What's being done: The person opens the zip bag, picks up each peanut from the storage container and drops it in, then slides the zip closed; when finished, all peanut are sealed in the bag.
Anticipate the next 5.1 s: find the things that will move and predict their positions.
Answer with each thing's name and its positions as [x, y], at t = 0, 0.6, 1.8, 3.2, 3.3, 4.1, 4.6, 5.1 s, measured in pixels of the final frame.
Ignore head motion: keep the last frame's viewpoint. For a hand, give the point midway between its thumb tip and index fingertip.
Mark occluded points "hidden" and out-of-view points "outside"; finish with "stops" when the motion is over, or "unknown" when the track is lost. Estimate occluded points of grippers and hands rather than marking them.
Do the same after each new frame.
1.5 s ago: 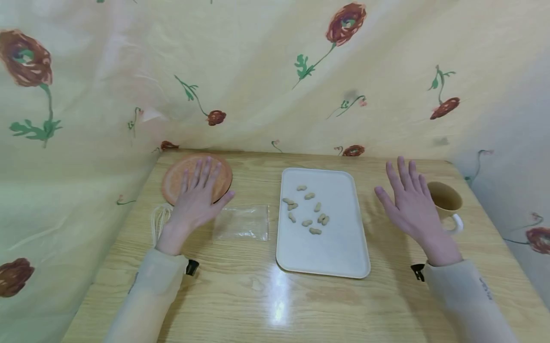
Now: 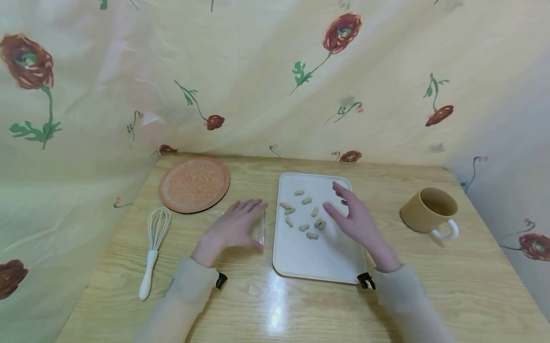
clear plastic zip bag: [242, 228] [242, 228] [266, 231] [270, 227] [270, 228] [268, 232] stops
left hand: [275, 226] [277, 230] [294, 229] [291, 215] [289, 215] [295, 227] [290, 229] [288, 231]
right hand: [338, 194] [316, 201] [297, 223] [300, 228] [300, 227] [293, 234] [289, 237] [289, 238]

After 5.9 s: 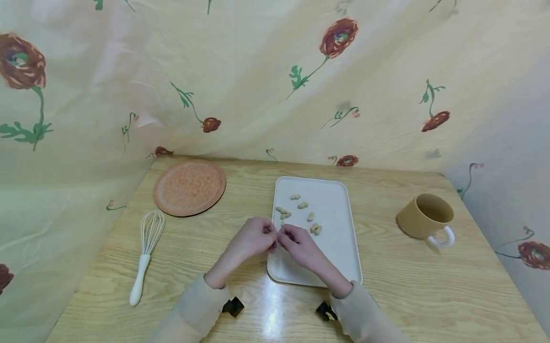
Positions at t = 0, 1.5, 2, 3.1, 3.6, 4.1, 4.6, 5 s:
left hand: [285, 237] [278, 232] [274, 234] [273, 224] [290, 227] [292, 229] [287, 227] [284, 227]
right hand: [288, 239] [299, 232] [302, 232] [303, 233] [302, 232] [300, 233] [296, 232] [306, 221]

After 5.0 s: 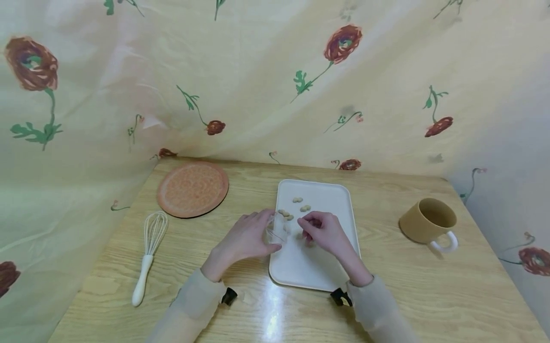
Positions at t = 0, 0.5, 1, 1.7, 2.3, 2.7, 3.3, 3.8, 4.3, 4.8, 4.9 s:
peanut in shell: [297, 200] [297, 200] [299, 200] [298, 199] [293, 201] [283, 215] [274, 229] hidden hidden hidden hidden
right hand: [308, 224] [313, 198] [307, 198] [306, 197] [303, 202] [294, 217] [288, 230] [289, 229] [300, 220] [313, 205] [314, 204]

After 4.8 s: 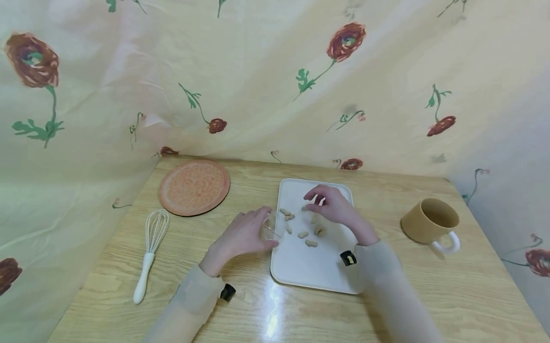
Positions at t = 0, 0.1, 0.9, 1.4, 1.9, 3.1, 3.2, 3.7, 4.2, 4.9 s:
peanut in shell: [306, 208] [306, 208] [306, 207] [306, 206] [295, 210] [276, 231] [274, 231] hidden hidden hidden
right hand: [315, 204] [316, 204] [315, 208] [315, 207] [305, 211] [291, 231] [290, 231] [291, 231] [295, 227] [321, 213]

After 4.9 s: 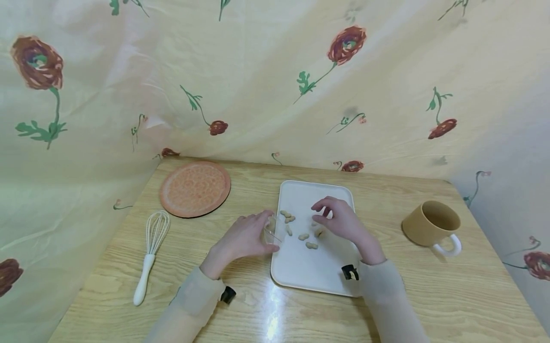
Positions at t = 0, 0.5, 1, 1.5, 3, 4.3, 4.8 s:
peanut in shell: [315, 222] [315, 220] [316, 220] [314, 217] [278, 233] hidden hidden
right hand: [322, 215] [321, 220] [322, 222] [319, 219] [290, 233] [310, 224] [331, 228]

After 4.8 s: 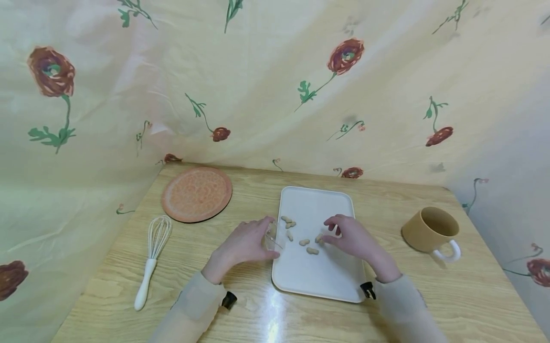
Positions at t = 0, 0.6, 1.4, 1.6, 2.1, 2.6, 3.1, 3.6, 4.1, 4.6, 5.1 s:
peanut in shell: [323, 240] [324, 239] [326, 237] [324, 235] [306, 231] [288, 233] [282, 236] hidden hidden hidden hidden
right hand: [331, 232] [330, 242] [333, 238] [331, 236] [313, 233] [295, 235] [293, 238] [293, 239] [294, 239] [311, 229] [329, 229]

